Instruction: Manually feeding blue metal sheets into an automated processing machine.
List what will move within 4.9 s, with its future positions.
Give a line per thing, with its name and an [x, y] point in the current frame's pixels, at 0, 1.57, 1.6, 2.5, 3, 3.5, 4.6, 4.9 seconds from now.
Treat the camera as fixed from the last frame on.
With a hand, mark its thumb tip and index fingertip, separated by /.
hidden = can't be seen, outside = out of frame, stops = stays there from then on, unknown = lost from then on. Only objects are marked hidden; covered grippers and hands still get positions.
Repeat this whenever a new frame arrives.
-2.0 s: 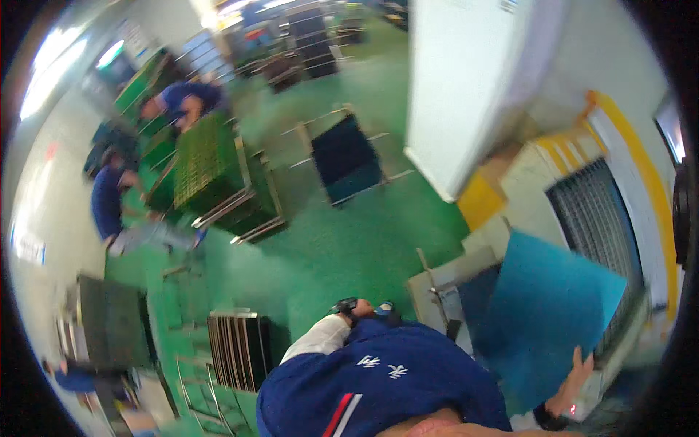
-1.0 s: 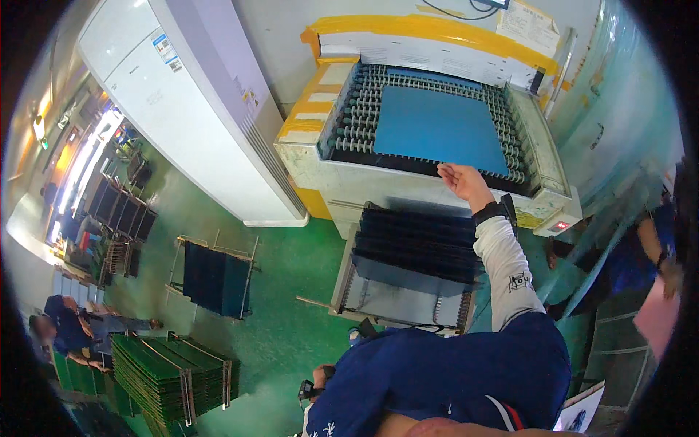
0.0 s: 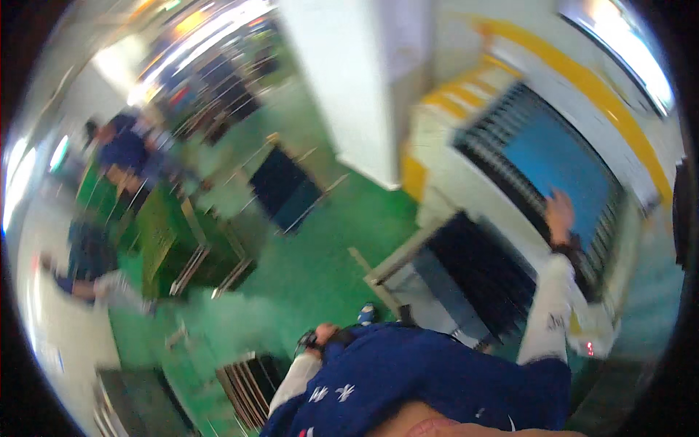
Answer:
blue metal sheet: [557, 169] [562, 155] stops
left hand: [338, 327]/[335, 328] [342, 324]/[340, 323] [342, 323]/[340, 323] [338, 324]/[337, 324] [336, 322]/[335, 323] [334, 321]/[333, 321] [320, 314]/[319, 315] [319, 315]/[318, 316]
right hand: [550, 203]/[553, 192] [457, 309]/[466, 292] [457, 309]/[466, 292] [458, 310]/[463, 293] [463, 300]/[468, 292] [467, 300]/[476, 293] [463, 299]/[477, 292] [460, 300]/[474, 292]

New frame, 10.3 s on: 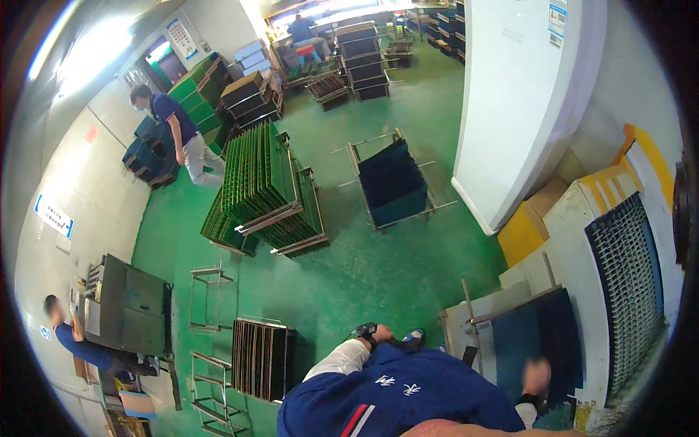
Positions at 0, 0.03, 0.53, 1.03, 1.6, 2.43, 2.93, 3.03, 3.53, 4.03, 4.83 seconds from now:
blue metal sheet: [517, 350] [517, 350] [518, 348] [550, 361] [627, 325] [653, 294] [656, 288] stops
left hand: [392, 340]/[392, 337] [394, 340]/[393, 337] [403, 336]/[400, 334] [407, 337]/[403, 336] [396, 335]/[396, 334] [384, 334]/[386, 337] [385, 341]/[383, 343] [386, 346]/[384, 345] [398, 345]/[393, 345] [402, 335]/[399, 334] [394, 340]/[392, 337]
right hand: [532, 366]/[541, 365] [532, 366]/[541, 365] [531, 367]/[542, 361] [575, 390]/[588, 386] [614, 371]/[614, 365] [627, 310]/[624, 308] [626, 302]/[632, 295] unknown

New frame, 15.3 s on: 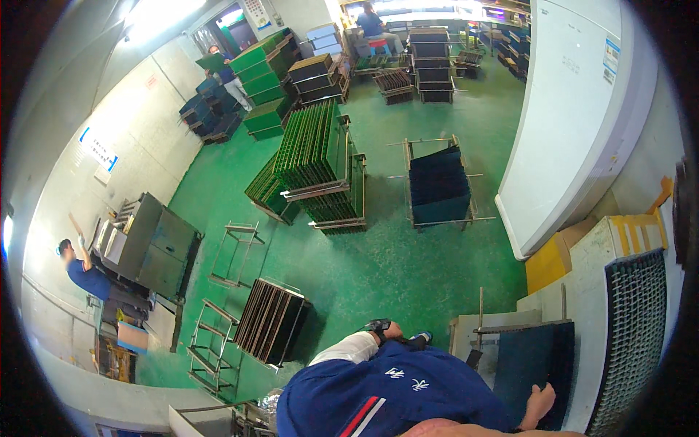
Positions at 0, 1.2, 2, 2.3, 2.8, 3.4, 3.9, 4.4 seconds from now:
blue metal sheet: [523, 369] [611, 375] [646, 344] [649, 337] [652, 325] stops
left hand: [399, 337]/[397, 336] [403, 330]/[400, 328] [401, 326]/[404, 324] [402, 329]/[407, 328] [397, 331]/[396, 332] [406, 327]/[406, 328] stops
right hand: [536, 390]/[550, 385] [572, 417]/[576, 415] [625, 366]/[623, 366] [622, 356]/[626, 357] [630, 351]/[631, 354] [538, 381]/[548, 375] [525, 388]/[540, 378] [530, 385]/[540, 378]

